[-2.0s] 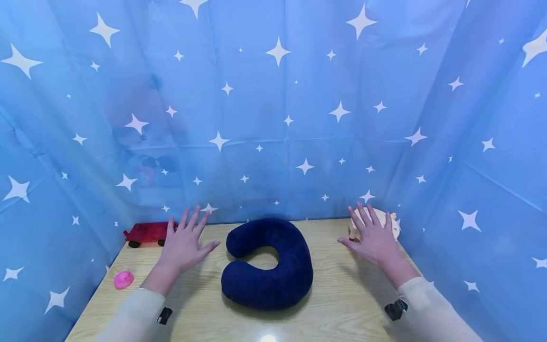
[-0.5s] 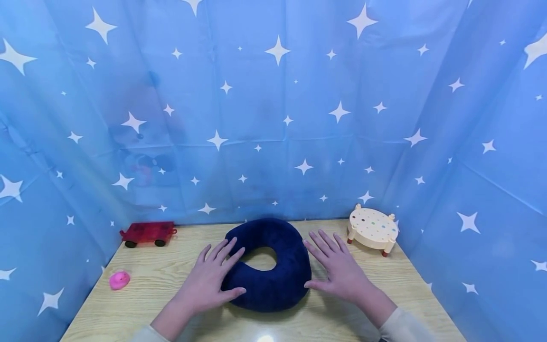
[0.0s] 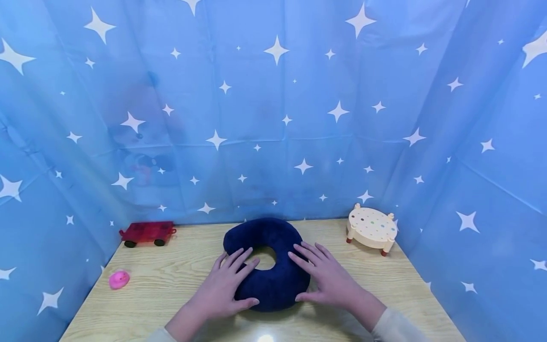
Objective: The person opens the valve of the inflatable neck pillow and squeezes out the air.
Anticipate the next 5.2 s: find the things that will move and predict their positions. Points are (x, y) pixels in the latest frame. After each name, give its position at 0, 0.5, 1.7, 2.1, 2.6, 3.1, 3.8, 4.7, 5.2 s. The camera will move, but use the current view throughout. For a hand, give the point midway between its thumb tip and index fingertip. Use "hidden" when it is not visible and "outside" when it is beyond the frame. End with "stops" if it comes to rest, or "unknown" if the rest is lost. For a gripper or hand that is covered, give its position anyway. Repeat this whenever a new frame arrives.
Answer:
left hand: (267, 280) (273, 288) (254, 270) (273, 287) (270, 285) (270, 284) (271, 279) (289, 273) (293, 275)
right hand: (299, 277) (292, 284) (280, 294) (276, 290) (288, 285) (289, 284) (296, 277) (294, 274) (306, 274)

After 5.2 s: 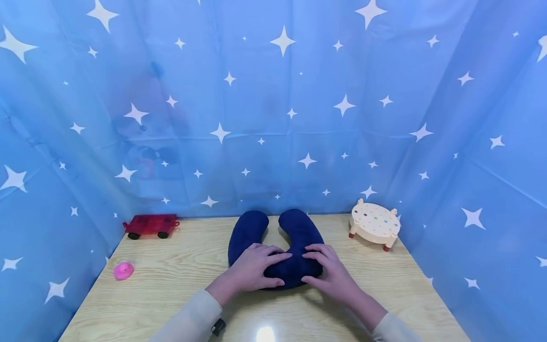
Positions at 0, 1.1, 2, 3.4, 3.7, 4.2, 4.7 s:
right hand: (309, 268) (330, 275) (331, 280) (315, 290) (314, 291) (311, 293) (305, 295)

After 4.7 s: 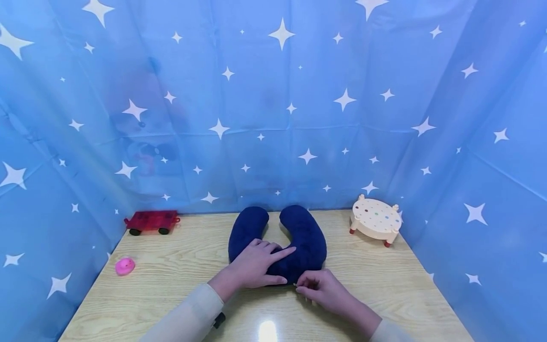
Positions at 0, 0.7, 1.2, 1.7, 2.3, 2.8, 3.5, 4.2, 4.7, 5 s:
left hand: (298, 265) (274, 256) (273, 255) unknown
right hand: (304, 292) (304, 291) (300, 292) (289, 294) (279, 294) (279, 294) (267, 293) (257, 292) (253, 289) (254, 288)

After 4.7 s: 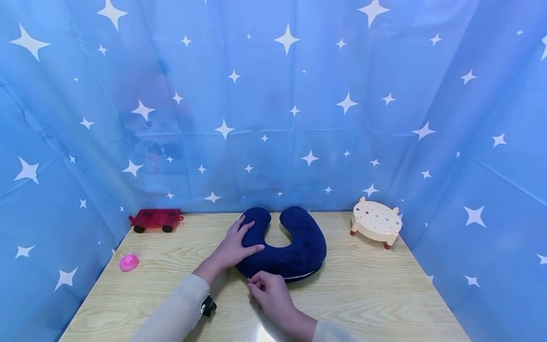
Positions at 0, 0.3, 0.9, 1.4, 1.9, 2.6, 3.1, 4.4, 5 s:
right hand: (254, 287) (256, 286) (247, 281) (242, 277) (242, 277) (296, 266) (300, 268) (301, 265) (302, 257)

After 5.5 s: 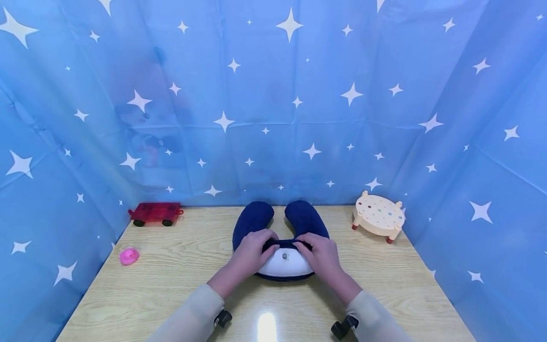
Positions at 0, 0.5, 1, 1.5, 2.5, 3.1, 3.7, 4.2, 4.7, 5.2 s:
left hand: (285, 244) (290, 248) (291, 259) stops
right hand: (301, 243) (299, 240) (300, 239) (300, 241) (287, 261) stops

